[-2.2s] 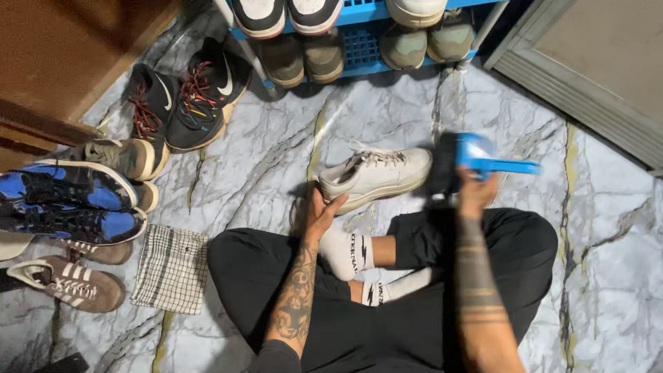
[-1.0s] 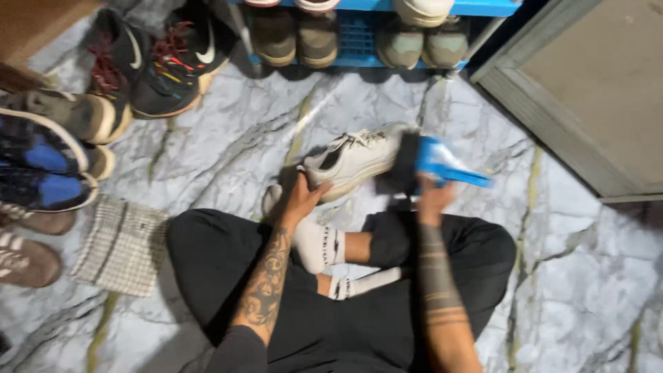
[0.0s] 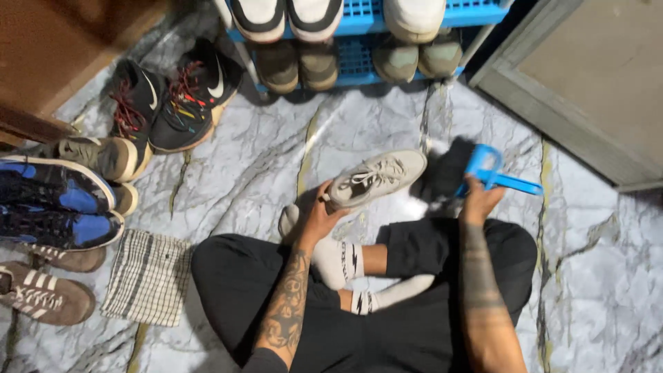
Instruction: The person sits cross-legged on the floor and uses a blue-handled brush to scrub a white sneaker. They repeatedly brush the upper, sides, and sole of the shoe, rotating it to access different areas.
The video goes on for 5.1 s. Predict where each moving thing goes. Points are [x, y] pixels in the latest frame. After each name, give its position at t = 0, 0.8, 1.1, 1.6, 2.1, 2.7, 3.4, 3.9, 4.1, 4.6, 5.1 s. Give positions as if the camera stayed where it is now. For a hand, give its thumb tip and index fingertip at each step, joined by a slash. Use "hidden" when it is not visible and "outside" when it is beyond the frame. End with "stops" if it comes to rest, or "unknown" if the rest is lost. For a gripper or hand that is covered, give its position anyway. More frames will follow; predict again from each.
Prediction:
white sneaker: [376, 178] [382, 175] [381, 166] [347, 170] [362, 174] [377, 179] [371, 178] [355, 185] [366, 191] [362, 196] [347, 177]
blue-handled brush with black bristles: [477, 173] [466, 156] [446, 152] [366, 175] [381, 166] [452, 155] [440, 154] [418, 150] [405, 168] [405, 184] [386, 168]
left hand: [350, 208]/[331, 179] [350, 181]/[346, 196] [366, 200]/[363, 205] [325, 208]/[298, 179] [349, 218]/[314, 179] [334, 204]/[333, 197] [387, 135]/[387, 120] [354, 138]/[353, 121] [353, 144]/[356, 128] [355, 152]/[369, 153] [301, 192]/[307, 174]
right hand: [461, 170]/[484, 172] [452, 165]/[477, 158] [445, 165]/[457, 158] [371, 184]/[385, 171] [385, 178]/[399, 167] [435, 159]/[439, 159] [431, 154]/[434, 159] [412, 162]/[418, 161] [402, 177]/[410, 174] [404, 192]/[412, 191] [389, 178]/[399, 179]

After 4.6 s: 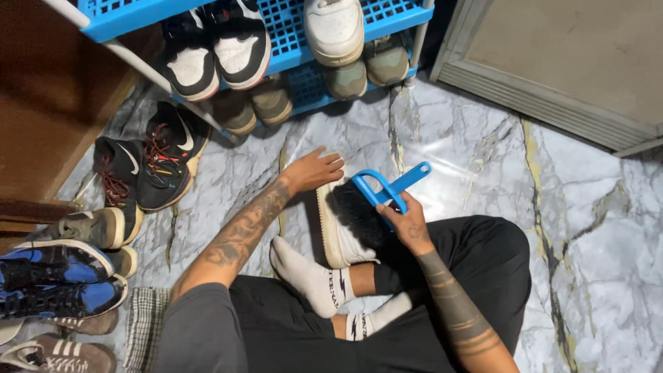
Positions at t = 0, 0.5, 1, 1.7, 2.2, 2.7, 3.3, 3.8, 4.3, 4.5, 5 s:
white sneaker: [340, 220] [321, 204] [333, 209] [335, 204] [327, 203] [335, 198] [324, 204] [291, 229] stops
blue-handled brush with black bristles: [378, 199] [353, 189] [373, 186] [434, 165] [372, 177] [331, 208] [376, 186] [417, 175] [422, 172] [422, 171] [434, 169]
left hand: [327, 177]/[340, 175] [283, 227]/[285, 209] [311, 241]/[304, 220] [309, 241]/[297, 218] [309, 238]/[294, 219] [312, 239]/[295, 217] [309, 233]/[291, 213] [286, 241]/[270, 217] [277, 273]/[258, 229] [260, 241]/[248, 200] [207, 356]/[232, 250]
right hand: [378, 208]/[387, 204] [358, 198]/[368, 197] [382, 199]/[393, 194] [430, 173]/[432, 171] [378, 188]/[383, 180] [343, 215]/[348, 215] [378, 193]/[387, 186] [412, 187]/[421, 183] [419, 188]/[427, 184] [419, 185]/[429, 180] [398, 196]/[407, 191]

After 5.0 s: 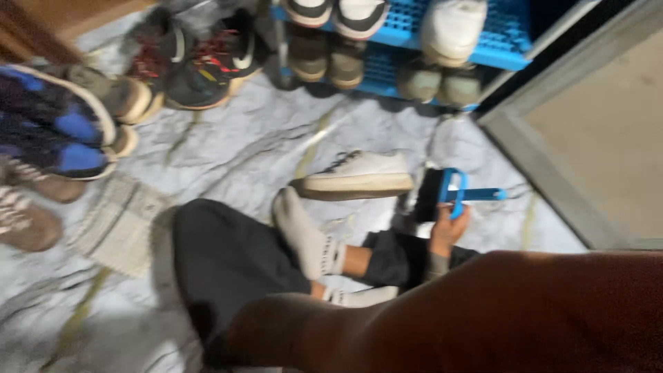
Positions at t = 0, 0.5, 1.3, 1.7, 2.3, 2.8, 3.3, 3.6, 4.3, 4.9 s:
white sneaker: [354, 175] [354, 175] [366, 184] [362, 187] [363, 188] [373, 188] [359, 188] [364, 189] [361, 184] [366, 182]
blue-handled brush with black bristles: [451, 195] [460, 199] [450, 178] [402, 180] [385, 181] [345, 192] [388, 183] [423, 189] [411, 186] [448, 184]
left hand: [376, 216]/[391, 147] [387, 196]/[411, 157] [315, 198]/[323, 181] [316, 198]/[327, 183] [312, 202]/[323, 184] [318, 199]/[326, 186] [315, 203]/[321, 189] [317, 201]/[323, 188] [316, 202]/[319, 184] [318, 199]/[321, 182]
right hand: [408, 204]/[418, 204] [445, 206]/[452, 206] [438, 198]/[448, 192] [412, 189]/[411, 192] [382, 203]/[388, 202] [356, 212]/[364, 200] [385, 200]/[397, 194] [414, 211]/[413, 205] [406, 203]/[416, 211] [427, 197]/[432, 201]

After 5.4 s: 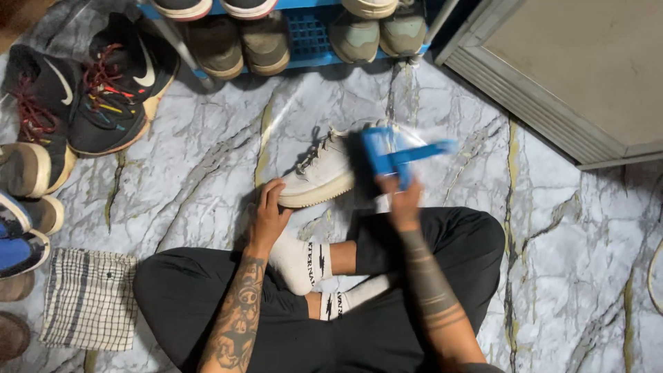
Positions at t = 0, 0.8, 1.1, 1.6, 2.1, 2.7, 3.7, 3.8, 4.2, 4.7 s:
white sneaker: [329, 171] [336, 166] [334, 174] [330, 179] [330, 186] [333, 174] [316, 171] [316, 172] [314, 170] [345, 195]
blue-handled brush with black bristles: [387, 157] [330, 198] [390, 151] [375, 146] [368, 159] [434, 155] [402, 163] [410, 167] [431, 161] [414, 169]
left hand: [290, 204]/[285, 187] [289, 207]/[285, 186] [291, 209]/[288, 191] [287, 211]/[288, 197] [286, 210]/[290, 199] [278, 198]/[284, 187] [268, 169]/[268, 155] [291, 184]/[288, 169] [364, 200]/[358, 175] [326, 201]/[330, 177]
right hand: [382, 180]/[385, 179] [358, 215]/[355, 207] [384, 181]/[395, 171] [383, 168]/[380, 167] [368, 183]/[373, 179] [423, 168]/[431, 172] [405, 178]/[417, 179] [405, 177]/[416, 178] [422, 173]/[428, 172] [414, 182]/[421, 184]

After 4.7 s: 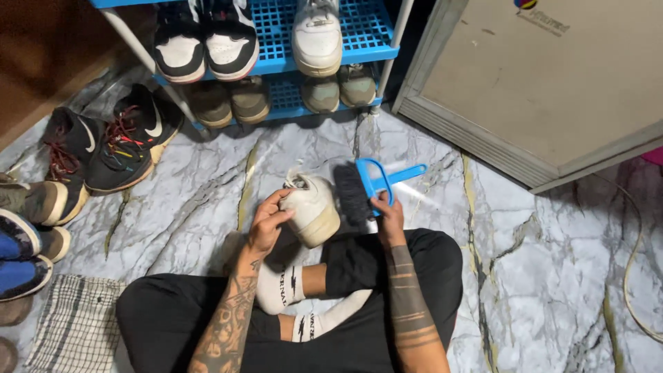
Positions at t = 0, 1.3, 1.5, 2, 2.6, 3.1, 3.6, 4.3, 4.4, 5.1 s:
white sneaker: [310, 207] [286, 210] [291, 203] [295, 211] [294, 215] [292, 215] [291, 205] [283, 205] [284, 207] [291, 201]
blue-handled brush with black bristles: [372, 186] [332, 199] [277, 236] [304, 210] [312, 204] [293, 221] [337, 199] [304, 205] [349, 174] [286, 241]
left hand: [291, 211]/[295, 191] [244, 198]/[251, 210] [244, 202]/[242, 216] [254, 202]/[251, 209] [247, 197]/[252, 205] [243, 195]/[244, 206] [247, 203]/[251, 206] [240, 207]/[247, 220] [242, 208]/[250, 221] [243, 210]/[255, 220]
right hand: [372, 197]/[380, 199] [328, 220]/[338, 215] [292, 248]/[297, 244] [316, 229]/[316, 224] [318, 225]/[320, 224] [307, 231]/[312, 235] [339, 218]/[343, 217] [315, 226]/[322, 210] [342, 194]/[349, 188] [298, 249]/[304, 243]

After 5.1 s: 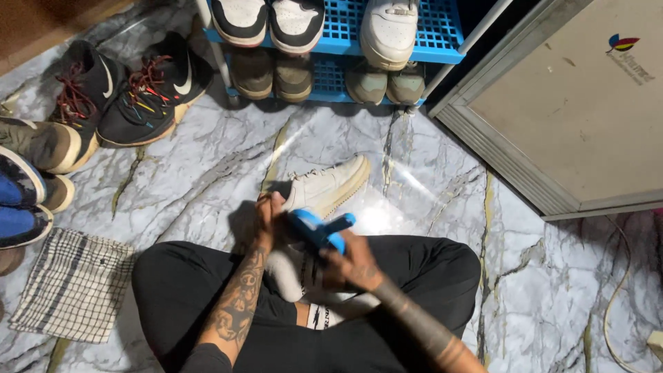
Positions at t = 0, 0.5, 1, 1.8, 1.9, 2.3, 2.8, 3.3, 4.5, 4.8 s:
white sneaker: [323, 192] [319, 193] [323, 194] [328, 195] [323, 191] [327, 194] [328, 199] [340, 184] [340, 183] [335, 178]
blue-handled brush with black bristles: [315, 232] [318, 231] [345, 219] [332, 225] [329, 215] [363, 202] [390, 170] [436, 172] [399, 175] [389, 188]
left hand: [276, 193]/[284, 204] [283, 188]/[291, 199] [306, 214]/[306, 215] [311, 193]/[312, 199] [307, 188]/[310, 206] [314, 219]/[302, 223] [320, 220]/[308, 217] [319, 210]/[318, 197] [322, 200]/[297, 193] [314, 205]/[288, 173]
right hand: [327, 242]/[334, 237] [332, 240]/[336, 243] [360, 220]/[364, 231] [353, 225]/[353, 226] [348, 225]/[351, 224] [369, 216]/[386, 219] [385, 189]/[392, 192] [420, 184]/[424, 190] [389, 192]/[399, 200] [386, 202]/[398, 208]

